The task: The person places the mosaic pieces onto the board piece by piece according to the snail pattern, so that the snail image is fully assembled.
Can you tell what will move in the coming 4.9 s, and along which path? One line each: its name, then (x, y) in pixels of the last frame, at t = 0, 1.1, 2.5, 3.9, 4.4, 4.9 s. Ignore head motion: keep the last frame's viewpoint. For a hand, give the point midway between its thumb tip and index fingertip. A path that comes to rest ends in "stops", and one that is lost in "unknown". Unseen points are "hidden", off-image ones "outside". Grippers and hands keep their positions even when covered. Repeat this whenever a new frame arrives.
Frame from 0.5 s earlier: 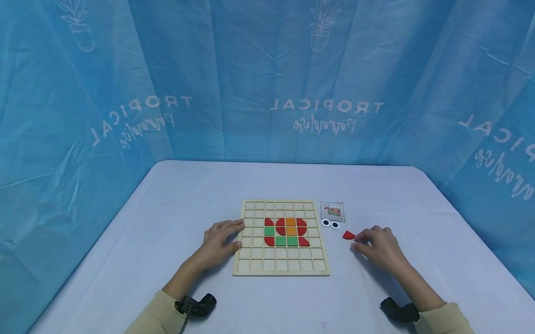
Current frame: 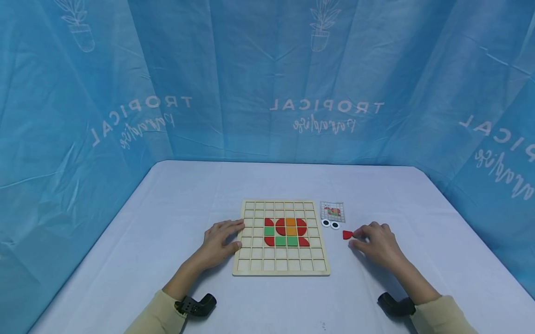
red quarter-circle mosaic piece: (348, 235) (335, 240) (259, 217) (259, 223) stops
right hand: (346, 239) (329, 241) (256, 218) (291, 213) (324, 221) (328, 225)

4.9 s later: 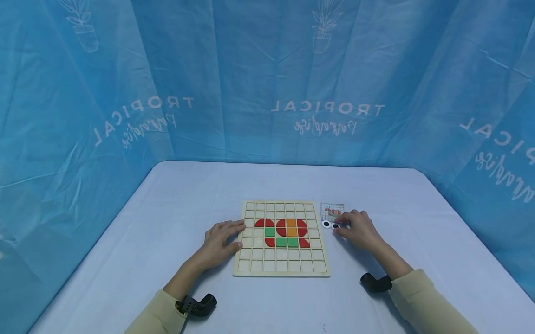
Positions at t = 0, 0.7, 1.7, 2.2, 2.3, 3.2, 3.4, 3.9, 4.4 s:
round black-and-white eye piece: (335, 226) (336, 226) (300, 213) (271, 210) (271, 210) (270, 214) stops
right hand: (328, 226) (329, 225) (293, 213) (264, 210) (263, 210) (279, 203) (295, 206) (317, 220) (320, 224)

